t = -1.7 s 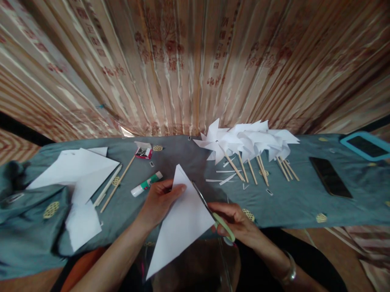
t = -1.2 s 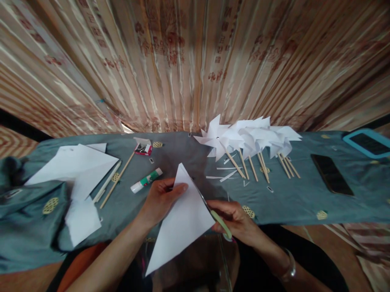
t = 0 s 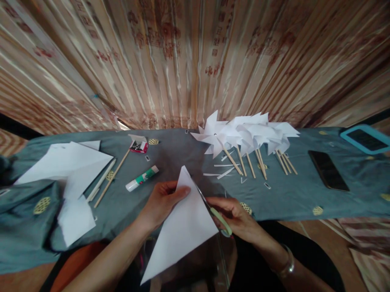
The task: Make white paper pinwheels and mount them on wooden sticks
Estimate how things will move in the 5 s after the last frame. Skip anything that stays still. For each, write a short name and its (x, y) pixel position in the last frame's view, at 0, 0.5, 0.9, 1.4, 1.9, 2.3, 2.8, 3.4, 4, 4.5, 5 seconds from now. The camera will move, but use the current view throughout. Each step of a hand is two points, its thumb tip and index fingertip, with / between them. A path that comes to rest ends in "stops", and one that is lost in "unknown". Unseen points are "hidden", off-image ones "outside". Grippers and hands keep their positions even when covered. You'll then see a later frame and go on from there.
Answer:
folded white paper: (182, 223) (181, 224) (181, 224) (183, 231) (185, 235) (185, 236) (189, 232) (196, 194) (182, 200) (173, 204) (177, 202)
green-handled scissors: (212, 211) (211, 210) (212, 210) (211, 210) (211, 209) (211, 209) (212, 207) (221, 178) (219, 177) (208, 175) (211, 170)
left hand: (193, 190)/(192, 194) (192, 190)/(193, 192) (192, 190)/(192, 193) (197, 194)/(195, 196) (200, 197)/(200, 200) (202, 199)/(201, 202) (205, 198)/(203, 201) (184, 182)/(185, 181) (174, 183)/(174, 182) (176, 186)/(174, 182) (181, 184)/(178, 179)
right hand: (208, 220)/(197, 203) (207, 222)/(196, 205) (207, 222)/(197, 205) (206, 220)/(196, 203) (206, 218)/(195, 202) (207, 217)/(197, 204) (206, 213)/(197, 206) (228, 184)/(224, 173) (227, 182)/(224, 176) (217, 183)/(210, 173) (209, 182)/(203, 170)

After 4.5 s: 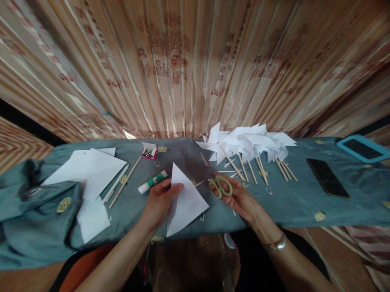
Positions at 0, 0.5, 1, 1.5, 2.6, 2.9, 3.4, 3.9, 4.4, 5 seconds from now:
folded white paper: (183, 202) (187, 201) (194, 205) (189, 203) (192, 204) (191, 205) (193, 211) stops
green-handled scissors: (214, 178) (217, 173) (211, 180) (218, 185) (220, 205) (219, 205) (221, 208) stops
left hand: (187, 186)/(184, 183) (191, 184)/(188, 180) (200, 189)/(196, 184) (197, 189)/(195, 190) (201, 189)/(196, 190) (200, 189)/(195, 190) (205, 194)/(200, 196) stops
right hand: (222, 184)/(216, 176) (215, 183)/(209, 173) (207, 195)/(204, 180) (214, 196)/(208, 184) (216, 224)/(210, 209) (216, 223)/(209, 208) (215, 225)/(208, 204) (215, 224)/(208, 206) (216, 227)/(210, 205) (215, 226)/(207, 206)

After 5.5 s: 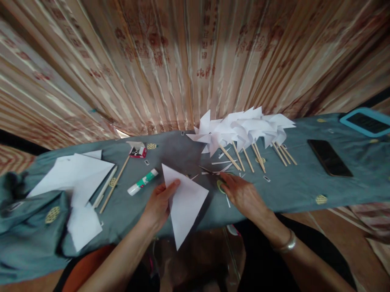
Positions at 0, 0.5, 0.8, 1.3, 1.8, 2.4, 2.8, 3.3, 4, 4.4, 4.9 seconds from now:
folded white paper: (184, 201) (178, 199) (180, 201) (178, 204) (183, 193) (180, 195) (179, 194) (181, 195) (178, 200) (176, 201) (175, 199)
left hand: (184, 183)/(184, 185) (173, 179)/(176, 182) (178, 180)/(181, 183) (158, 175)/(161, 178) (176, 194)/(169, 174) (175, 200)/(153, 175) (163, 207)/(167, 188) (168, 217)/(180, 209) (166, 210)/(163, 191) (180, 227)/(190, 210) (186, 230)/(188, 204)
right hand: (223, 184)/(219, 176) (218, 178)/(214, 170) (190, 189)/(190, 177) (185, 187)/(185, 176) (184, 183)/(186, 172) (189, 185)/(187, 170) (202, 192)/(188, 185) (198, 206)/(187, 203) (194, 200)/(194, 201) (192, 196)/(194, 197) (192, 192)/(194, 196)

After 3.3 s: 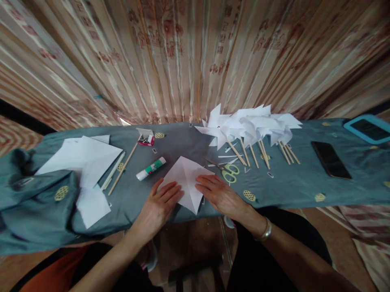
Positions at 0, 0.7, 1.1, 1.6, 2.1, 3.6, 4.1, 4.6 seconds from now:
left hand: (175, 202)/(187, 195) (174, 195)/(171, 177) (186, 212)/(197, 197) (191, 216)/(194, 191) stops
right hand: (204, 193)/(193, 190) (200, 188)/(200, 189) (198, 184)/(200, 185) (198, 181)/(200, 184) (198, 180)/(200, 183) (199, 179)/(200, 182) (200, 177)/(200, 181) (196, 183)/(196, 175)

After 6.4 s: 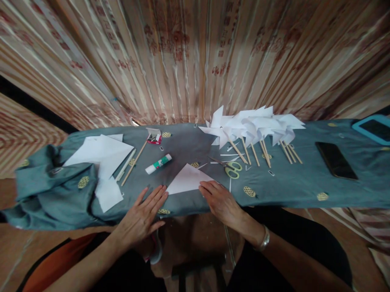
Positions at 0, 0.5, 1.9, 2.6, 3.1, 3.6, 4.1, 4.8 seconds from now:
folded white paper: (188, 182) (188, 180) (169, 154) (171, 153) (175, 155) (176, 155) (177, 156) (181, 159)
green-handled scissors: (227, 166) (227, 166) (224, 166) (214, 177) (212, 179) (212, 181) stops
left hand: (165, 219)/(170, 194) (190, 226)/(194, 222) (185, 154)/(178, 143) (188, 150)/(179, 139) (194, 155)/(188, 154) (194, 156)/(188, 153) (195, 156)/(189, 154) (199, 159)/(192, 154)
right hand: (209, 196)/(196, 189) (208, 183)/(206, 170) (229, 172)/(226, 168) (222, 179)/(206, 175) (216, 192)/(206, 180) (213, 191)/(206, 180) (213, 188)/(206, 181) (210, 189)/(206, 179)

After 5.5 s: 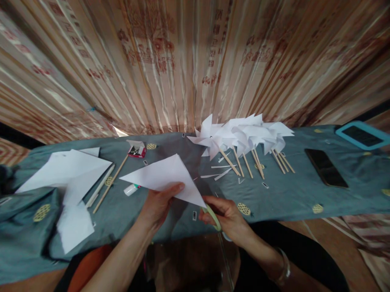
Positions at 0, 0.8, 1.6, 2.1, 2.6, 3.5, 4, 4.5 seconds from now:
folded white paper: (168, 178) (170, 181) (165, 178) (164, 183) (171, 188) (167, 193) (172, 197) (168, 189)
green-handled scissors: (207, 207) (206, 207) (211, 191) (212, 180) (211, 181) hidden hidden (214, 183)
left hand: (188, 184)/(180, 176) (188, 187)/(182, 182) (184, 183)/(176, 178) (181, 190)/(175, 184) (186, 196)/(180, 182) (183, 203)/(176, 185) (179, 204)/(176, 190) (155, 182)/(161, 178)
right hand: (201, 218)/(196, 204) (200, 217)/(196, 205) (208, 201)/(207, 189) (216, 189)/(213, 176) (204, 183)/(199, 175) (193, 173)/(187, 172) (186, 181)/(186, 183) (180, 193)/(173, 194)

